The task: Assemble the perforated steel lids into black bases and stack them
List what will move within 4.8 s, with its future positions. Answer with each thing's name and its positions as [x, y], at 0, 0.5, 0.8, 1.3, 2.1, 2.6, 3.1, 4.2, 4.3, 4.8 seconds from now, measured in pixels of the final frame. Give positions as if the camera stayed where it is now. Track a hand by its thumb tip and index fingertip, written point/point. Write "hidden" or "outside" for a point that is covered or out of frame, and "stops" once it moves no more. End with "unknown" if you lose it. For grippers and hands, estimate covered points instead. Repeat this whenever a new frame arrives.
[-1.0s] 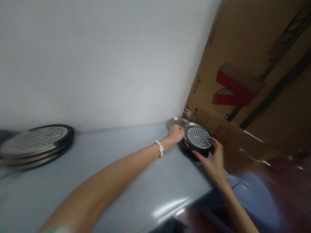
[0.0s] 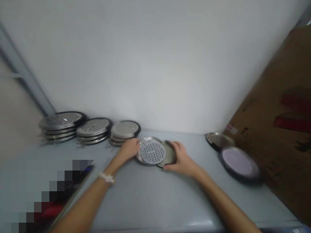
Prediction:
perforated steel lid: [151, 151] [134, 164] [135, 157] stops
pale perforated insert disc: [153, 152] [133, 166] [131, 162] [133, 171] [134, 165] [133, 164] [164, 165] [168, 173] [168, 173] [168, 176]
solid round metal tray: [167, 154] [169, 156] [171, 156] [168, 175] stops
black round base: [170, 159] [178, 159] [179, 159] [185, 152] stops
left hand: [139, 144]/[140, 148] [130, 146]/[133, 148] [164, 160]/[164, 160] [146, 165]/[148, 154] [143, 153]/[142, 146] [143, 149]/[139, 148] [161, 153]/[160, 147] [167, 180]/[169, 160] [167, 180]/[169, 160] [165, 195]/[171, 163]
right hand: [165, 169]/[169, 143] [180, 152]/[181, 154] [185, 151]/[180, 149] [191, 146]/[189, 146] [182, 149]/[181, 152] [180, 151]/[179, 154] [180, 150]/[180, 154] [175, 159]/[175, 159] stops

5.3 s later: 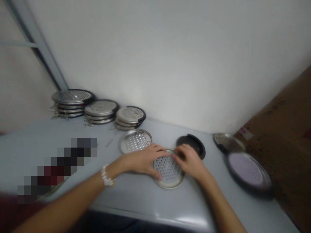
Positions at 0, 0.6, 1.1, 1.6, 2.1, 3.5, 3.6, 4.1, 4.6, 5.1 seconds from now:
left hand: [161, 182]/[172, 157] [157, 187]/[171, 158] [156, 191]/[170, 160] [156, 190]/[170, 160] [159, 170]/[170, 159] [156, 186]/[168, 164] [156, 186]/[168, 164] [156, 187]/[171, 157] stops
right hand: [174, 156]/[174, 155] [175, 156]/[174, 155] [181, 172]/[174, 153] [182, 171]/[174, 154] [182, 170]/[174, 154] [177, 159]/[174, 157] [177, 158]/[174, 157] stops

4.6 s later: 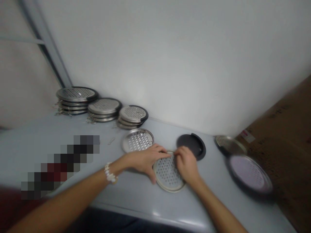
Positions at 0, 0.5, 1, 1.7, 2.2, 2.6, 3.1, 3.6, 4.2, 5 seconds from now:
perforated steel lid: [138, 142] [138, 142] [138, 142] [139, 143] [143, 142] [133, 148] [142, 134] [168, 159] [168, 159] [170, 164]
pale perforated insert disc: [170, 172] [170, 172] [170, 162] [169, 162] [169, 162] [169, 162] [169, 162] hidden hidden hidden
solid round metal tray: [170, 172] [170, 172] [170, 163] [169, 162] [169, 162] [169, 162] [169, 162] [168, 166] [168, 170] hidden
left hand: [157, 187]/[172, 157] [157, 187]/[172, 158] [163, 178]/[169, 151] [146, 159]/[147, 159] [139, 138]/[142, 141] [130, 130]/[133, 130] [134, 127]/[138, 125] [158, 146]/[161, 144] [165, 173]/[167, 144] [168, 187]/[175, 151]
right hand: [179, 156]/[174, 157] [179, 157]/[173, 159] [195, 145]/[193, 144] [203, 148]/[199, 144] [200, 145]/[197, 144] [197, 145]/[194, 144] [191, 145]/[188, 146] [189, 142]/[184, 147] [183, 157]/[182, 150] [193, 163]/[194, 158]

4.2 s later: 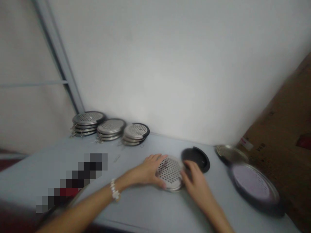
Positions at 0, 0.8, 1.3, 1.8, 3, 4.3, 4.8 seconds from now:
perforated steel lid: [170, 172] [170, 177] [169, 178] [169, 177] [176, 177] [164, 165] hidden
solid round metal tray: [171, 184] hidden hidden hidden hidden hidden [170, 172]
black round base: [196, 159] [196, 159] [196, 161] hidden [190, 181] [175, 156] [171, 161]
left hand: [167, 187]/[168, 157] [171, 202]/[176, 164] [173, 203]/[175, 164] [172, 203]/[175, 164] [177, 204]/[179, 165] [167, 155]/[165, 166] [146, 172]/[148, 173]
right hand: [183, 170]/[182, 162] [194, 175]/[195, 170] [206, 163]/[212, 160] unknown

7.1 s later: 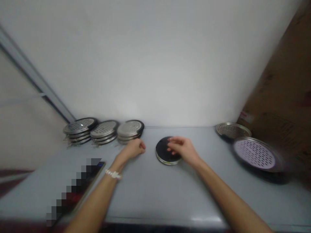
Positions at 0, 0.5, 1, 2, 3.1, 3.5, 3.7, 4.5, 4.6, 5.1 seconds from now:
left hand: [144, 150]/[145, 149] [165, 147]/[165, 147] [166, 149]/[165, 152] [168, 149]/[163, 148] [162, 143]/[159, 141] [166, 149]/[171, 149] [168, 153]/[173, 152] [167, 157]/[172, 158] [166, 158]/[172, 159] [164, 158]/[167, 161]
right hand: [168, 144]/[168, 141] [166, 149]/[162, 149] [168, 151]/[163, 147] [169, 150]/[168, 152] [167, 150]/[164, 150] [166, 153]/[166, 141] [168, 154]/[168, 152] [170, 157]/[172, 158] [171, 159]/[171, 160] [172, 159]/[170, 163]

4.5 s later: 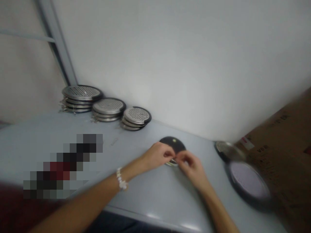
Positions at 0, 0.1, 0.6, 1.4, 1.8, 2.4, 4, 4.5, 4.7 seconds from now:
perforated steel lid: hidden hidden hidden hidden hidden hidden [153, 120] [120, 108] [108, 104]
black round base: [172, 148] [172, 148] [172, 148] [172, 148] [172, 148] [173, 149] [161, 121] [130, 110] [118, 106]
left hand: [171, 157]/[176, 159] [170, 158]/[176, 160] [167, 157]/[169, 161] [170, 159]/[173, 164] [173, 160]/[176, 162] [174, 162]/[176, 161] [142, 118]/[142, 122] unknown
right hand: [176, 159]/[176, 160] [175, 160]/[175, 161] [175, 161]/[173, 164] [178, 164]/[176, 167] [178, 165]/[177, 163] [183, 166]/[183, 167] [196, 153]/[185, 153] stops

